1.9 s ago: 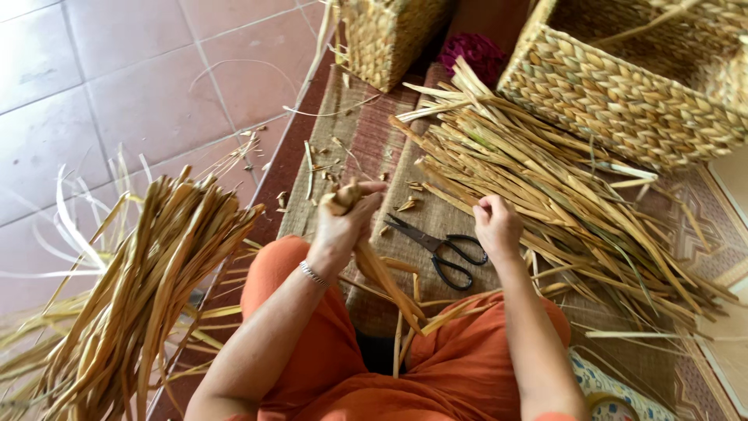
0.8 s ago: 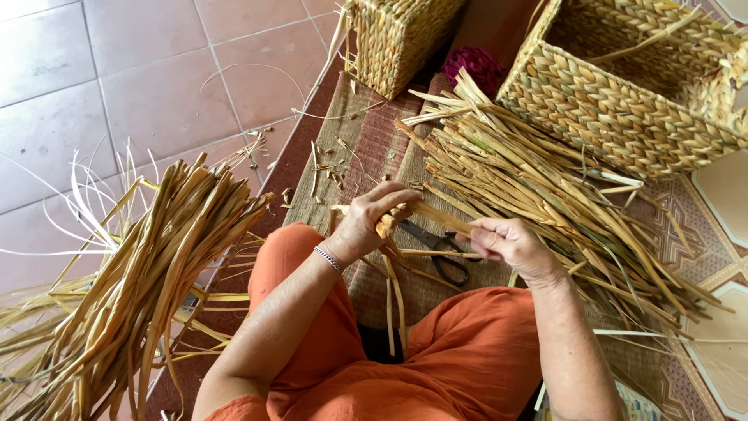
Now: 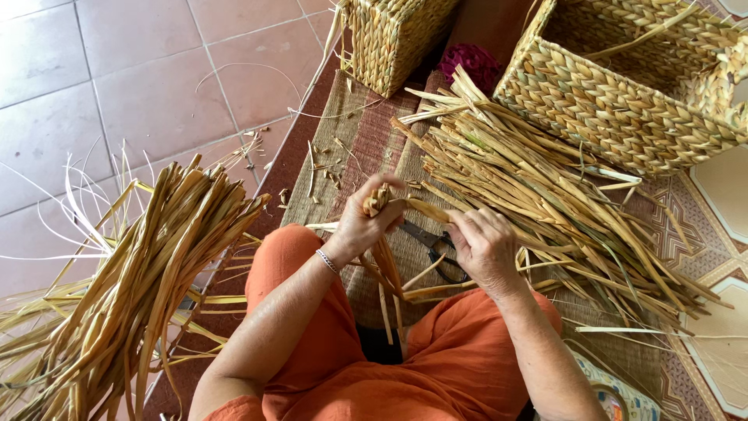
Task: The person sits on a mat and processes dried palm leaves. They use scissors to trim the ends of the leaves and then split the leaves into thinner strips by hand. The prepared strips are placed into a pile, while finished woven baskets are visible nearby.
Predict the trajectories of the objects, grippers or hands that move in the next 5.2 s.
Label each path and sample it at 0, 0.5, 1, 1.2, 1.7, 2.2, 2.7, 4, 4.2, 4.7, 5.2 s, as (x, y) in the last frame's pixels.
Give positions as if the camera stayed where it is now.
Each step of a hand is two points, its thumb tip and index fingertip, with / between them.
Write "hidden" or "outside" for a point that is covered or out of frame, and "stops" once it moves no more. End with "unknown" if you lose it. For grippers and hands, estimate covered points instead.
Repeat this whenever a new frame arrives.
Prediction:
bundle of dried leaf strips: (381, 251) (385, 264) (388, 261) (388, 267) (384, 273) (376, 245) (382, 255) (376, 240) (367, 232) stops
dried leaf strip: (430, 210) (432, 222) (431, 219) (432, 221) (424, 220) (454, 196) (448, 201) (416, 218) (416, 211) (418, 230) (407, 235)
left hand: (403, 206)/(406, 191) (406, 227)/(408, 221) (420, 226)/(431, 211) (425, 231)/(438, 210) (421, 231)/(416, 221) (387, 188)/(394, 175) (402, 204)/(409, 177) (377, 177)/(388, 179) (356, 166)/(366, 167) (360, 162)/(375, 168) (371, 171)/(374, 179)
right hand: (446, 225)/(452, 211) (458, 221)/(459, 223) (445, 219)/(445, 212) (449, 218)/(446, 212) (436, 225)/(433, 216) (484, 218)/(485, 206) (470, 222)/(471, 208) (445, 243)/(446, 235) (463, 239)/(458, 239) (446, 225)/(439, 236) (448, 265)/(447, 247)

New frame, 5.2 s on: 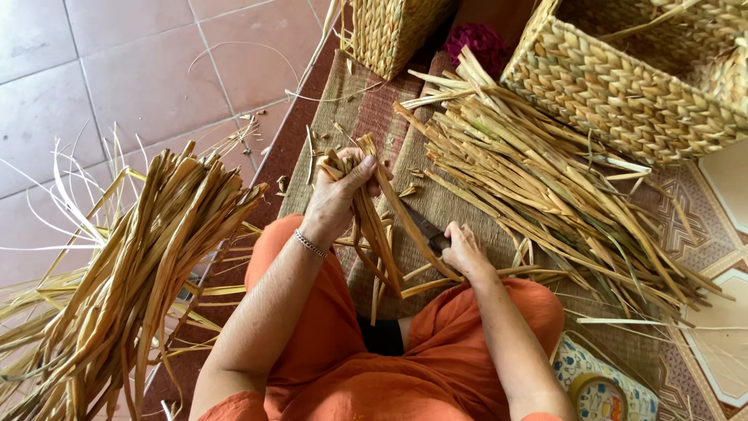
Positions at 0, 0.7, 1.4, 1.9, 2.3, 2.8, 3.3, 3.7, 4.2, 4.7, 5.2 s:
black scissors: (437, 240) (433, 226) (434, 222) (404, 231) (395, 233) (428, 220) (438, 221) (431, 230) (431, 230) (429, 235) (437, 234)
bundle of dried leaf strips: (369, 222) (370, 227) (369, 228) (370, 238) (373, 239) (372, 233) (362, 246) (367, 235) (371, 243) (357, 244) (367, 243)
dried leaf strip: (409, 225) (391, 227) (392, 233) (389, 238) (391, 239) (386, 237) hidden hidden hidden hidden hidden
dried leaf strip: hidden hidden hidden hidden hidden hidden hidden (459, 194) (410, 209) (393, 234) (389, 236)
left hand: (371, 158)/(373, 167) (380, 173)/(377, 166) (385, 169)/(391, 169) (394, 177)/(400, 178) (398, 180)/(398, 186) (380, 168)/(387, 179) (378, 167)/(386, 189) (391, 182)/(395, 167) (390, 172)/(391, 167) (377, 176)/(382, 177) (387, 183)/(391, 180)
right hand: (449, 253)/(448, 235) (441, 242)/(446, 229) (426, 245)/(433, 212) (407, 256)/(422, 212) (400, 252)/(418, 214) (426, 227)/(432, 210) (453, 229)/(453, 234) (462, 199)/(468, 197) (417, 219)/(414, 222) (448, 251)/(443, 243) (437, 240)/(449, 218)

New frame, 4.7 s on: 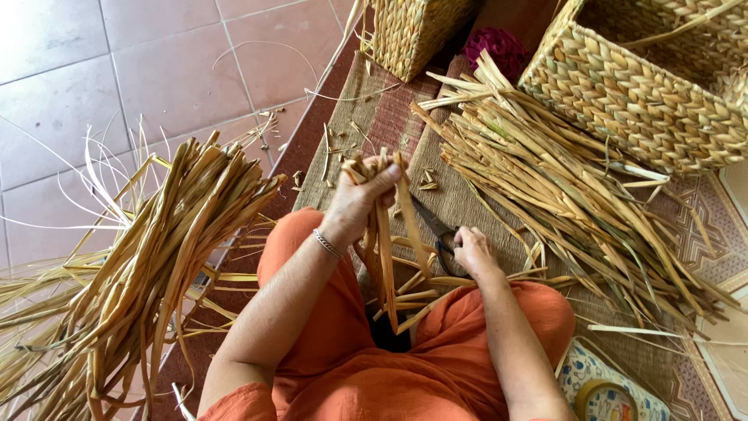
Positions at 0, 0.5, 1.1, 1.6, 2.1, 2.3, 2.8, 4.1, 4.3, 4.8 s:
black scissors: (444, 235) (453, 233) (448, 233) (436, 228) (438, 230) (455, 207) (459, 216) (457, 205) stops
bundle of dried leaf strips: (378, 236) (387, 235) (388, 240) (387, 242) (386, 242) (388, 229) (362, 193) (406, 180) (239, 196) (108, 269)
left hand: (400, 170)/(405, 172) (409, 178)/(413, 176) (414, 179)/(418, 181) (418, 183)/(419, 185) (414, 182)/(415, 186) (397, 163)/(405, 167) (346, 115)/(349, 115) (344, 271)/(360, 248) (187, 290)/(180, 267) (41, 361)/(29, 358)
right hand: (462, 252)/(457, 243) (453, 239)/(464, 219) (442, 258)/(439, 220) (424, 256)/(435, 220) (426, 248)/(432, 224) (440, 225)/(457, 205) (460, 228)/(468, 206) (574, 20)/(558, 49) (432, 12)/(442, 35) (211, 129)/(225, 129)

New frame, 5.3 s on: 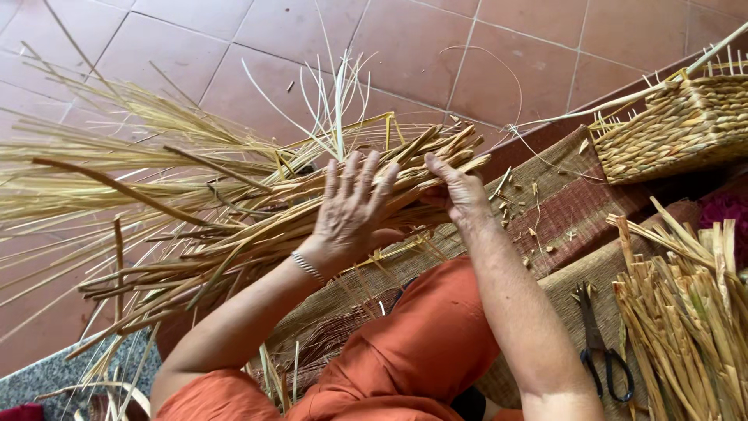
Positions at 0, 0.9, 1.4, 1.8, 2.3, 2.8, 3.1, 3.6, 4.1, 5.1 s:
bundle of dried leaf strips: (316, 201) (361, 192) stops
dried leaf strip: hidden hidden hidden (638, 323) (684, 328) (631, 350) (643, 364) (626, 370) (644, 352) (651, 367)
left hand: (400, 239)/(392, 166) (387, 210)/(391, 156) (532, 263)/(555, 242) (622, 307)/(626, 300) (601, 224)/(616, 210) (610, 310)/(635, 303) (604, 318)/(666, 326) (590, 350)/(590, 360) (625, 326)/(662, 325) (638, 382)/(679, 353)
right hand: (430, 158)/(432, 160) (597, 295)/(594, 298) (655, 341)/(664, 345) (645, 336)/(643, 328) (725, 402)/(744, 403) (636, 388)/(628, 366) (647, 404)/(637, 375) (667, 384)/(667, 380) (642, 376)/(641, 370) (671, 367)/(676, 363)

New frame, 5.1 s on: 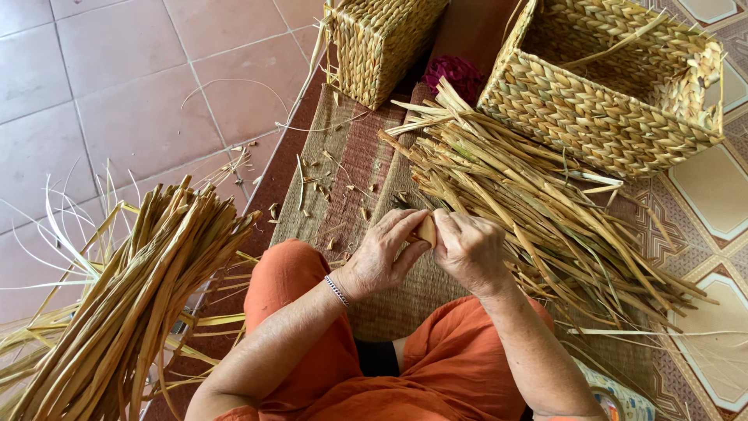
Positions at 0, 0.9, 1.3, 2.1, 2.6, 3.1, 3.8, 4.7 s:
dried leaf strip: (425, 230) (428, 188) (438, 208) (441, 222) (429, 215) (431, 226) (419, 225) (400, 186)
left hand: (425, 248)/(425, 209) (368, 191)/(378, 180) (405, 212)/(408, 177) (415, 234)/(417, 231) (404, 211)/(402, 195) (416, 231)/(415, 233) (418, 228)/(419, 217) (343, 161)/(375, 156)
right hand: (439, 219)/(437, 214) (468, 225)/(471, 203) (454, 232)/(454, 209) (468, 210)/(468, 214) (447, 225)/(448, 216) (448, 222)/(447, 215) (431, 221)/(428, 214) (447, 222)/(443, 215)

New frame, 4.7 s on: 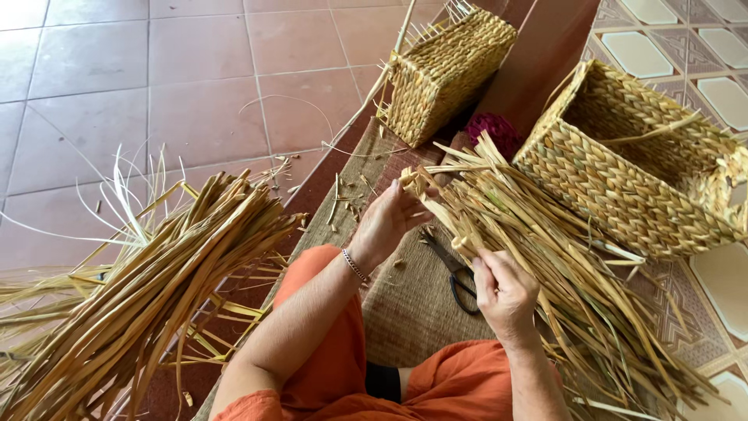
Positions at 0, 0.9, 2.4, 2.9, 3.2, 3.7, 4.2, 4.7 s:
dried leaf strip: (442, 215) (416, 227) (403, 284) (400, 291) (399, 283) (372, 288) (379, 294) (381, 292)
dried leaf strip: hidden hidden (466, 218) (459, 255) (464, 265) (463, 255) stops
left hand: (393, 181)/(421, 183) (355, 164)/(363, 163) (426, 211)/(437, 188) (411, 236)/(445, 210) (414, 240)/(445, 217) (434, 250)/(435, 261) (436, 237)/(440, 222) (443, 256)/(437, 256)
right hand: (480, 258)/(478, 251) (474, 292)/(466, 306) (476, 243)/(481, 232) (477, 272)/(460, 272) (471, 281)/(455, 284) (487, 255)/(486, 249) (469, 263)/(473, 261) (474, 251)/(478, 244)

